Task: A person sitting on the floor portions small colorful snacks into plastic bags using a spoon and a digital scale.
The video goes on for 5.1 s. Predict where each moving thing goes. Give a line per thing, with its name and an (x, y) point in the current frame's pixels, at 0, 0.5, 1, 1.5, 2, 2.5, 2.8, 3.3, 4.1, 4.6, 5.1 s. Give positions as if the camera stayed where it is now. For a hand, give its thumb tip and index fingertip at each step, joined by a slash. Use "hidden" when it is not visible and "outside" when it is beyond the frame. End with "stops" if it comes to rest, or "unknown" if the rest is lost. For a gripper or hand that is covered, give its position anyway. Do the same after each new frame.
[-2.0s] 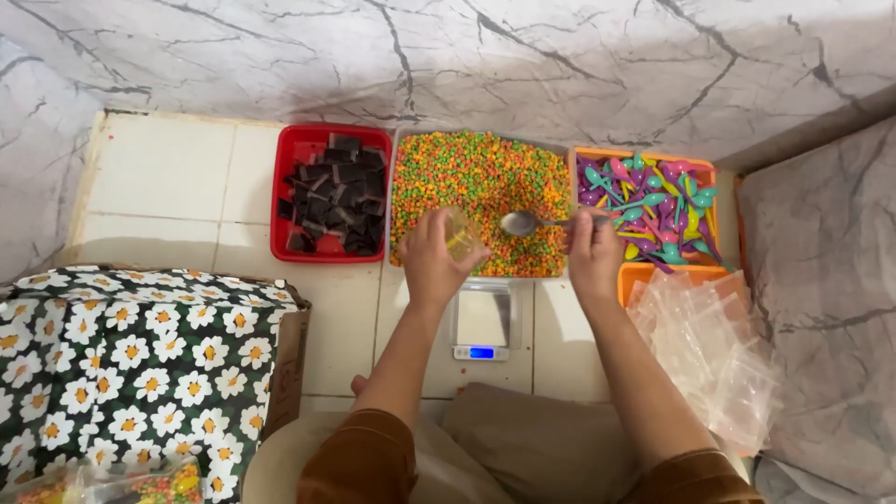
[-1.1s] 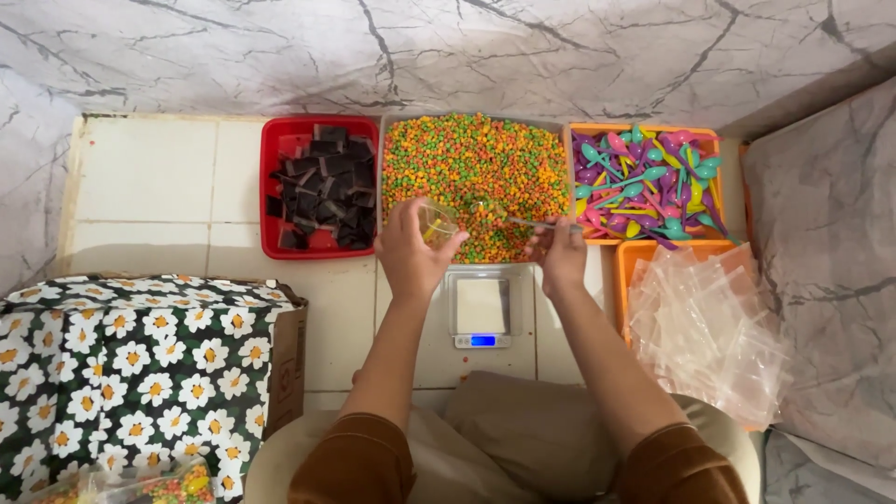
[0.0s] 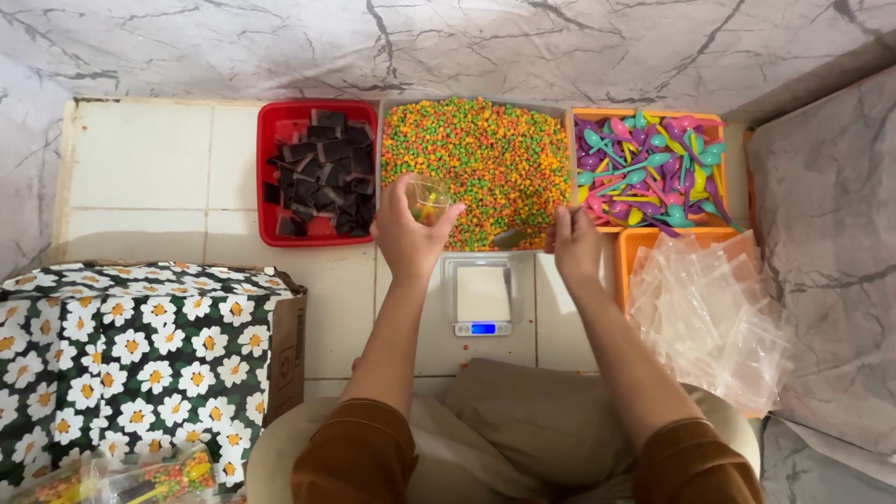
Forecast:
metal spoon: (532, 235) (507, 224) (528, 185) (498, 180) (525, 222) stops
clear zip bag with yellow spoon: (428, 199) (430, 205) (447, 207) (454, 210) (430, 193) (487, 306) (519, 368) (529, 410) (470, 295) (468, 306) (468, 306)
left hand: (467, 205)/(413, 175) (467, 210)/(414, 177) (475, 224)/(432, 178) (481, 232)/(441, 179) (462, 198)/(419, 163) (471, 306)/(500, 237) (523, 420)/(531, 337) (519, 416)/(514, 400) (436, 269)/(422, 257) (406, 365)/(401, 353) (418, 357)/(403, 359)
right hand: (558, 208)/(552, 223) (542, 219)/(525, 218) (579, 171)/(557, 177) (521, 151)/(510, 168) (538, 221)/(531, 221) (538, 274)/(536, 250) (545, 350)/(540, 341) (553, 397)/(555, 378) (580, 340)/(574, 325) (586, 345)/(580, 333) (595, 345)/(590, 334)

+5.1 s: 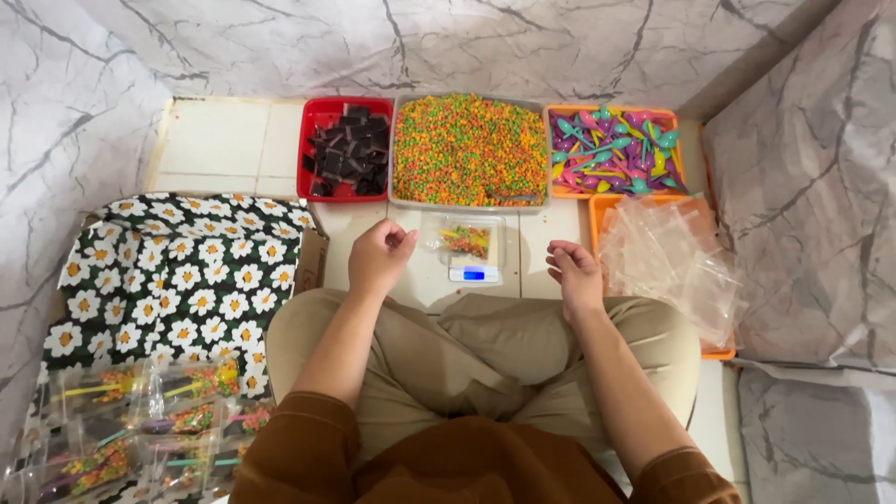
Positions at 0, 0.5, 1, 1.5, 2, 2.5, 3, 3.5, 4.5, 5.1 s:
clear zip bag with yellow spoon: (461, 241) (461, 241) (456, 222) (429, 167) (414, 148) (406, 144) (444, 158) (486, 204) (553, 326) (563, 336)
left hand: (415, 237)/(404, 244) (422, 228)/(410, 221) (441, 222)/(432, 227) (412, 155)/(398, 155) (351, 164)/(334, 147) (348, 159)/(333, 146) (413, 137)/(423, 129) (484, 225)/(486, 227) (555, 312)/(561, 289) (572, 328)/(575, 320)
right hand: (558, 251)/(554, 243) (554, 244)/(550, 238) (535, 238)/(530, 233) (419, 189)/(442, 151) (392, 163)/(416, 133) (386, 158)/(404, 125) (426, 168)/(446, 132) (464, 226)/(486, 181) (561, 303)/(569, 286) (567, 320)/(573, 314)

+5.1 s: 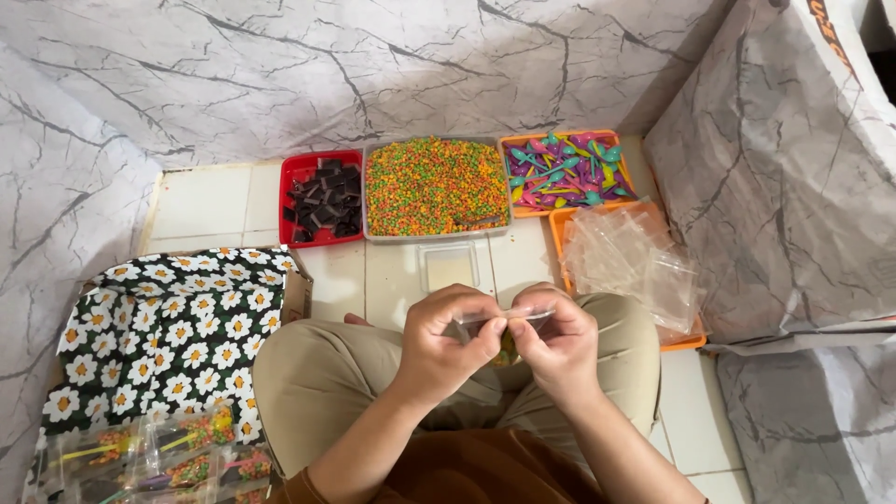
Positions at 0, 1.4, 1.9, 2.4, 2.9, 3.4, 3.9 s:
clear zip bag with yellow spoon: (501, 333) outside outside hidden hidden hidden hidden
left hand: (503, 324)/(503, 316) outside outside (133, 375)/(125, 368) (442, 262)/(443, 257) (418, 282)/(421, 277) (512, 271)/(518, 262)

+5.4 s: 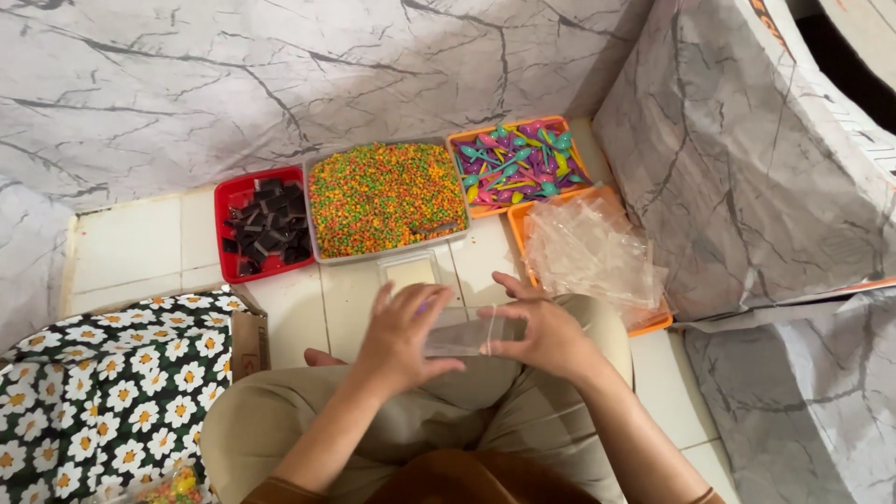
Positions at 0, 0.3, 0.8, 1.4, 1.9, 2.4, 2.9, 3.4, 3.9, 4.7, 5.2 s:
metal spoon: (435, 228) (435, 228) (435, 228) (435, 228) (435, 228) (435, 228) (435, 228) (420, 232) (411, 223) (396, 181) (407, 221)
clear zip bag with pink spoon: (465, 332) (478, 279) (471, 154) (480, 143) (479, 144) (472, 193) (316, 255) (324, 250) (348, 238) (351, 223) (330, 217)
left hand: (466, 371)/(454, 292) (479, 286)/(481, 260) (491, 175)/(470, 126) (499, 161)/(469, 118) (499, 163)/(471, 120) (488, 216)/(466, 163) (345, 264)/(315, 242) (352, 258)/(310, 232) (370, 247)/(334, 221) (376, 229)/(335, 208) (355, 217)/(312, 203)
right hand: (481, 355)/(476, 316) (497, 283)/(493, 273) (529, 185)/(528, 182) (502, 180)/(497, 181) (518, 143)/(520, 134) (491, 189)/(489, 180) (460, 247)/(459, 237) (423, 230)/(422, 229) (430, 208)/(418, 213) (408, 157)/(402, 169) (423, 208)/(414, 214)

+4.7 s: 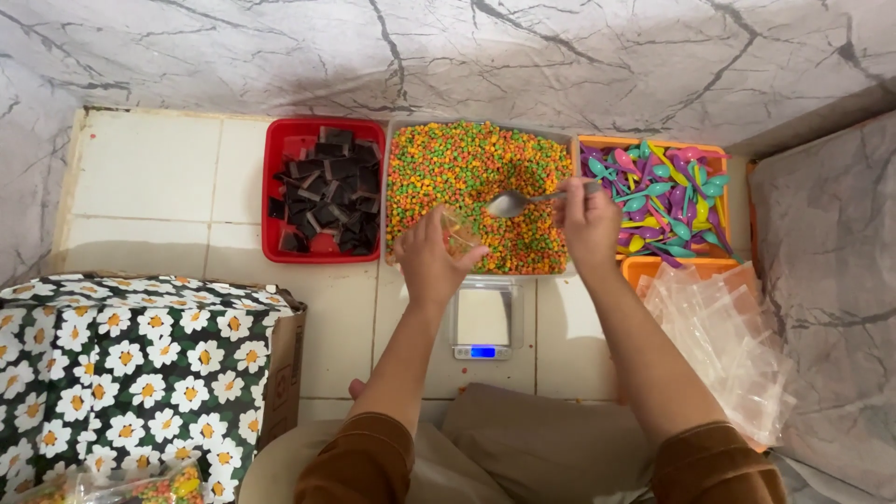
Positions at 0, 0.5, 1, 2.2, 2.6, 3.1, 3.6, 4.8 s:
metal spoon: (539, 199) (512, 229) (537, 204) (522, 232) (544, 201) (545, 197) (533, 246) (523, 226)
clear zip bag with pink spoon: (459, 232) (438, 224) (462, 227) (453, 223) (462, 227) (465, 226) (472, 276) (524, 476)
pink plastic spoon: hidden hidden hidden hidden hidden hidden (486, 276) (520, 481)
left hand: (489, 252)/(442, 206) (472, 233)/(420, 197) (490, 249)/(446, 200) (487, 240)/(442, 196) (492, 244)/(451, 197) (494, 242)/(451, 196) (437, 264)/(482, 213) (518, 493)/(519, 474)
right hand: (576, 180)/(558, 189) (542, 224)/(525, 224) (586, 187)/(562, 195) (560, 226)/(541, 228) (601, 182)/(576, 193) (586, 186)/(567, 195) (572, 276)/(600, 267) (570, 497)/(569, 493)

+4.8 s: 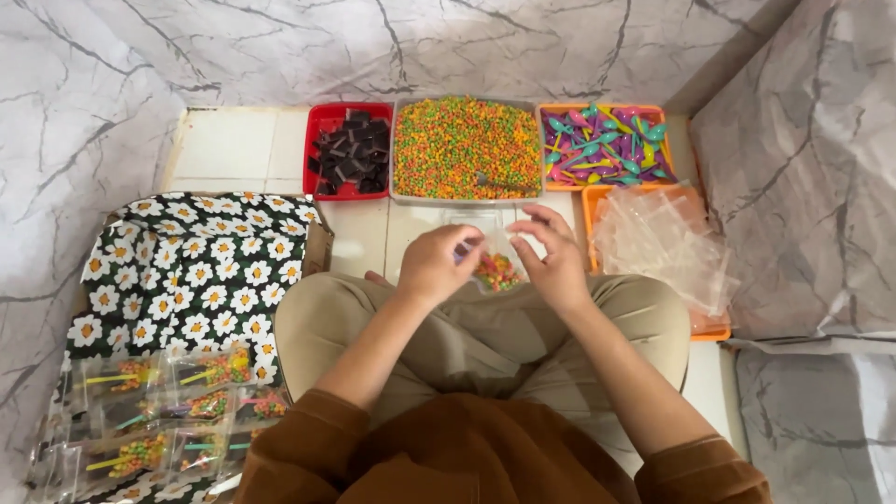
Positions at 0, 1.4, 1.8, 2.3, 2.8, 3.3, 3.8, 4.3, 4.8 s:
clear zip bag with pink spoon: (491, 263) (458, 230) (458, 230) (458, 230) (462, 220) (435, 202) (404, 150) (408, 154) (432, 172)
pink plastic spoon: (487, 262) (456, 224) (456, 224) (456, 224) (459, 215) hidden hidden hidden hidden
left hand: (482, 251)/(482, 238) (389, 210)/(382, 215) (393, 218)/(387, 221) (422, 220)/(413, 218) (433, 220)/(430, 223) (417, 173)/(422, 190) (351, 155)/(341, 155) (350, 167)/(346, 157) (400, 161)/(407, 153)
right hand: (512, 238)/(509, 228) (544, 238)/(541, 229) (551, 243)/(549, 235) (540, 233)/(539, 232) (518, 228)/(514, 228) (441, 219)/(456, 173) (377, 163)/(399, 142) (383, 166)/(403, 140) (411, 186)/(429, 147)

